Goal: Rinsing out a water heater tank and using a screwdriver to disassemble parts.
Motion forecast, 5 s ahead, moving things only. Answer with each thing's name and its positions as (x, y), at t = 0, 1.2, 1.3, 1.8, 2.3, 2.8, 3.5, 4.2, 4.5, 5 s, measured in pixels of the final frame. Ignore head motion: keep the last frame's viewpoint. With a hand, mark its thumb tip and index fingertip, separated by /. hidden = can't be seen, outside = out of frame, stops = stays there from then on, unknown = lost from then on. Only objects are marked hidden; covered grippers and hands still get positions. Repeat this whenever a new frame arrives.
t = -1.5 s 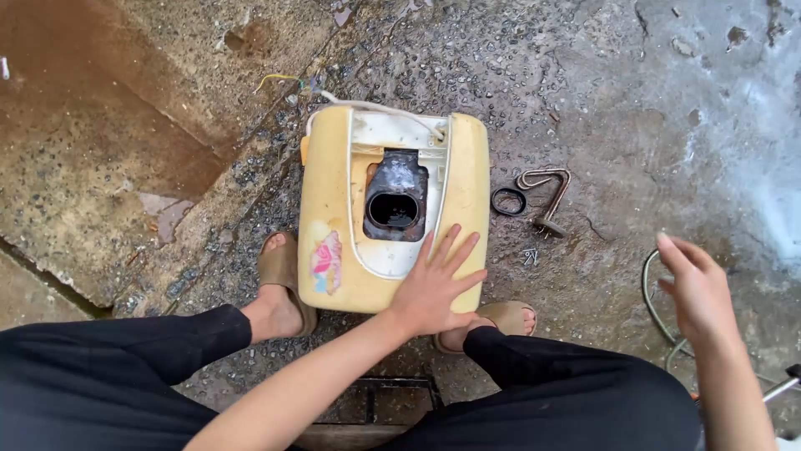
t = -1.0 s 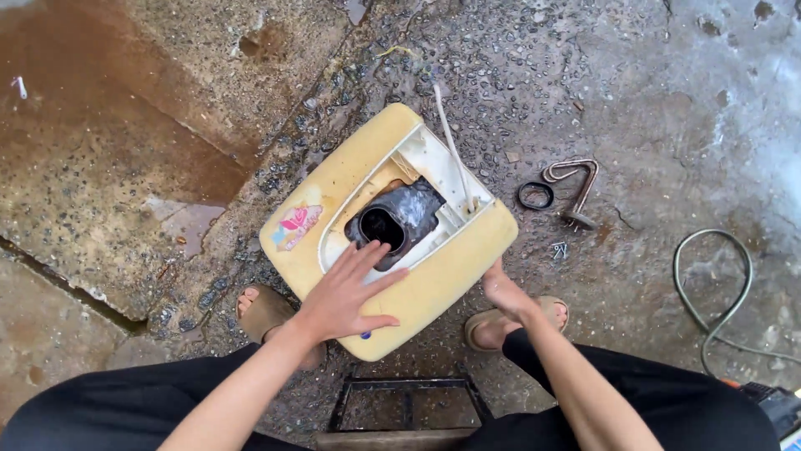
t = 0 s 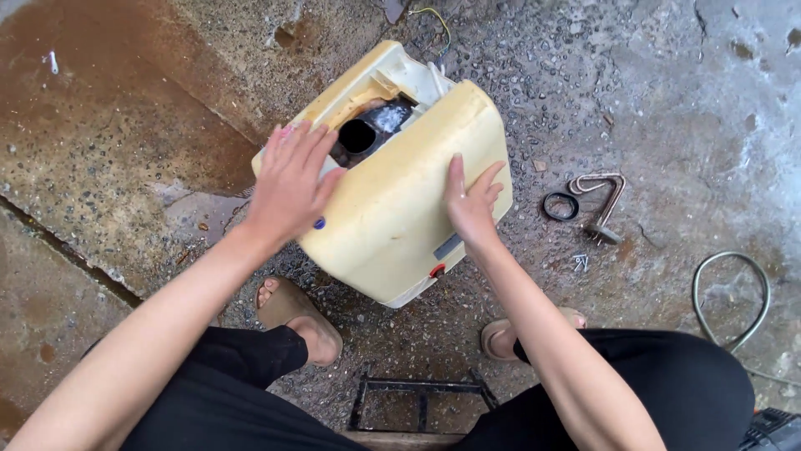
cream water heater tank: (390, 175) (390, 167) (395, 161) (360, 130) (321, 110) (263, 105) (253, 98) (186, 94) (188, 101) (208, 98)
left hand: (348, 171)/(338, 132) (385, 184)/(351, 144) (359, 158)/(323, 122) (289, 99)/(272, 77) (237, 80)/(224, 73) (188, 104)/(185, 105) (178, 103)/(181, 105) (76, 118)/(104, 117) (94, 191)/(114, 184) (145, 214)/(155, 211)
right hand: (455, 154)/(500, 165) (414, 181)/(484, 127) (398, 163)/(467, 115) (437, 93)/(466, 66) (377, 49)/(418, 27) (261, 18)/outside (253, 2)/outside (136, 26)/(147, 14) (114, 23)/(139, 18) (105, 14)/(149, 20)

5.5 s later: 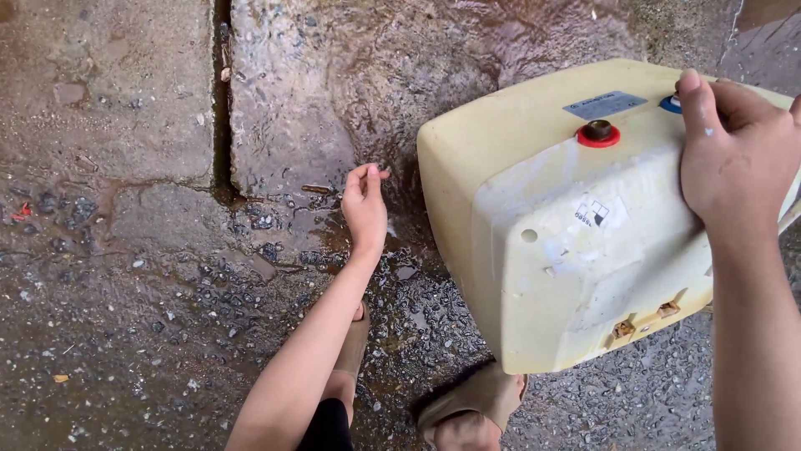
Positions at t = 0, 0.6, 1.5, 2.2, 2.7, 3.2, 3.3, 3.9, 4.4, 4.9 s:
cream water heater tank: (595, 215) (586, 208) (596, 212) (587, 207) (593, 228) (585, 211) (582, 209) (604, 246) (622, 311) (625, 331)
left hand: (372, 170)/(376, 167) (379, 175)/(384, 172) (397, 176)/(401, 172) (394, 178)/(398, 171) (404, 180)/(409, 176) (404, 180)/(408, 175) (404, 179)/(408, 174) (414, 181)/(419, 171) (452, 234)/(468, 236) (459, 268)/(476, 268)
right hand: (693, 76)/(685, 122) (667, 42)/(673, 107) (685, 66)/(707, 143) (657, 35)/(676, 103) (728, 130)/(701, 135) (680, 64)/(669, 98) (671, 55)/(670, 111) (769, 231)/(740, 206) (721, 403)/(748, 376) (736, 426)/(733, 414)

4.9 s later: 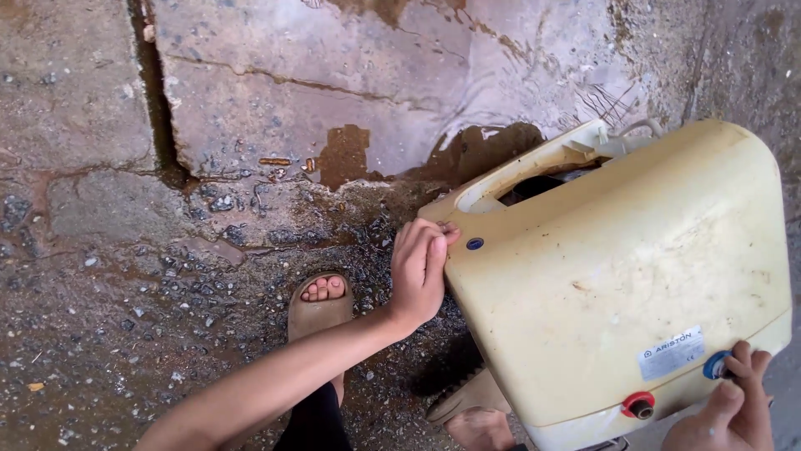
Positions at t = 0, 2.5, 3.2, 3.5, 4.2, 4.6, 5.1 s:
cream water heater tank: (619, 288) (651, 342) (581, 216) (571, 214) (549, 259) (419, 236) (339, 214)
left hand: (441, 238)/(459, 235) (505, 425)/(526, 416) (462, 253)/(445, 196) (477, 321)/(456, 249) (413, 373)/(431, 320) (258, 297)/(261, 245) (202, 246)/(191, 225)

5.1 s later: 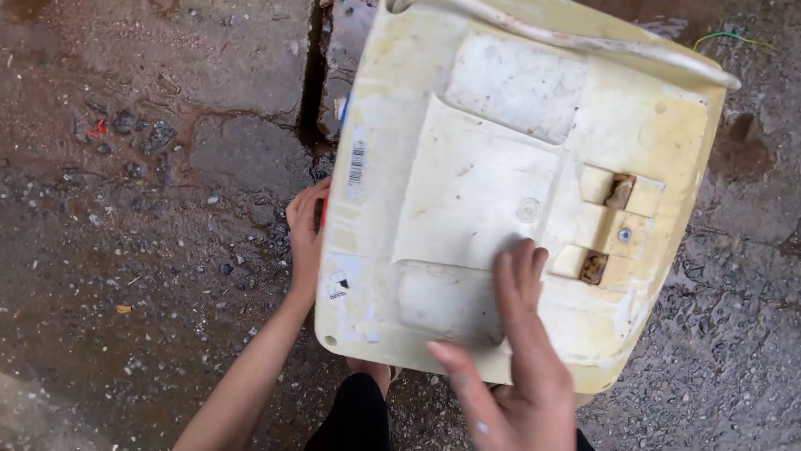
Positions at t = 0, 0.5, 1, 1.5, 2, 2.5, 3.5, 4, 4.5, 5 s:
cream water heater tank: (513, 200) (511, 194) (381, 183) (519, 195) (531, 220) (559, 305) (563, 278) (628, 284) (726, 315) (698, 324)
left hand: (329, 211)/(320, 189) (349, 195)/(310, 128) (176, 149)/(226, 129) (359, 180)/(340, 120) (383, 230)/(346, 159) (394, 351)/(356, 248) (417, 311)/(378, 212) (620, 353)/(563, 230) outside/(749, 359) outside/(707, 360)
right hand: (442, 358)/(514, 265) (703, 270)/(626, 219) (487, 252)/(595, 173) (660, 285)/(626, 254) (649, 317)/(668, 269) (633, 446)/(658, 370) (634, 411)/(665, 359) (714, 421)/(703, 363) unknown

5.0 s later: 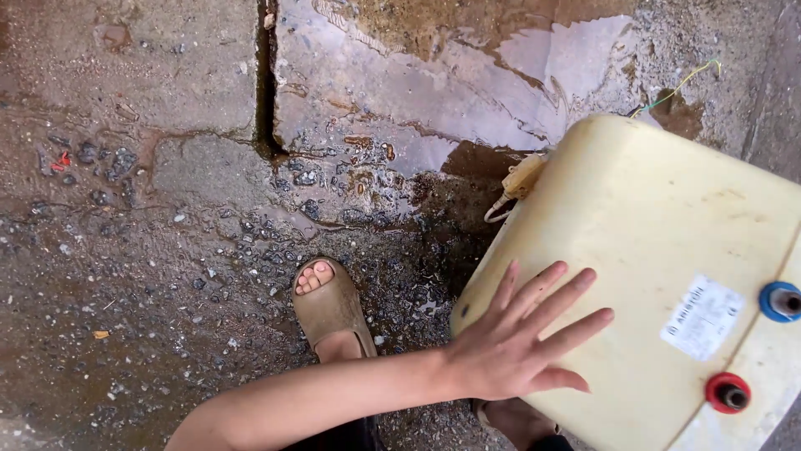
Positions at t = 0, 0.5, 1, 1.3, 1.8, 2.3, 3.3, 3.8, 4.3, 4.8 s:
cream water heater tank: (638, 288) (678, 305) (672, 301) (654, 304) (677, 309) (704, 278) (795, 319) outside (788, 298) outside
left hand: (590, 395)/(594, 303) (679, 382)/(683, 291) outside outside/(589, 445) (526, 298)/(525, 264) (649, 367)/(695, 310) (743, 382)/(732, 336) (741, 345)/(779, 327) (721, 330)/(722, 312) (746, 338)/(743, 322)
right hand: (763, 425)/(745, 411) outside (518, 289)/(544, 281) (532, 339)/(554, 317) (594, 362)/(631, 341) outside/(791, 349) (737, 376)/(746, 351) (734, 369)/(746, 347) (739, 366)/(749, 342) (743, 377)/(762, 361)

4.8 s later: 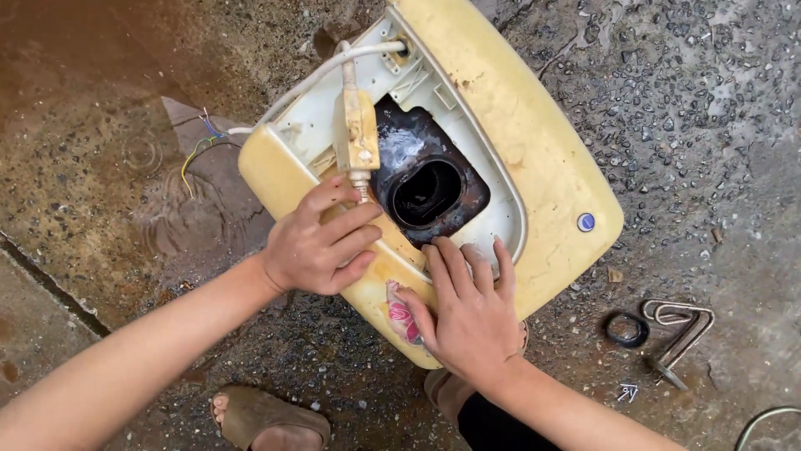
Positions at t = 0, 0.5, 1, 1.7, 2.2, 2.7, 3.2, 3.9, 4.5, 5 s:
cream water heater tank: (432, 182) (442, 174) (441, 188) (430, 209) (430, 313) (395, 347) (376, 338) (332, 342) (413, 275) (444, 297)
left hand: (375, 256)/(379, 235) (373, 235)/(376, 216) (387, 247)/(393, 210) (469, 157)/(428, 140) (449, 301)/(399, 245) (414, 330)/(398, 263) (335, 327)/(323, 259) (428, 380)/(313, 289) (513, 297)/(439, 246) (560, 251)/(459, 207)
right hand: (397, 293)/(431, 250) (395, 277)/(434, 234) (403, 279)/(442, 219) outside/(718, 306) (786, 369)/(698, 311) (520, 324)/(556, 282) (430, 309)/(496, 256) (680, 298)/(524, 211) (737, 282)/(624, 253) outside/(704, 263)

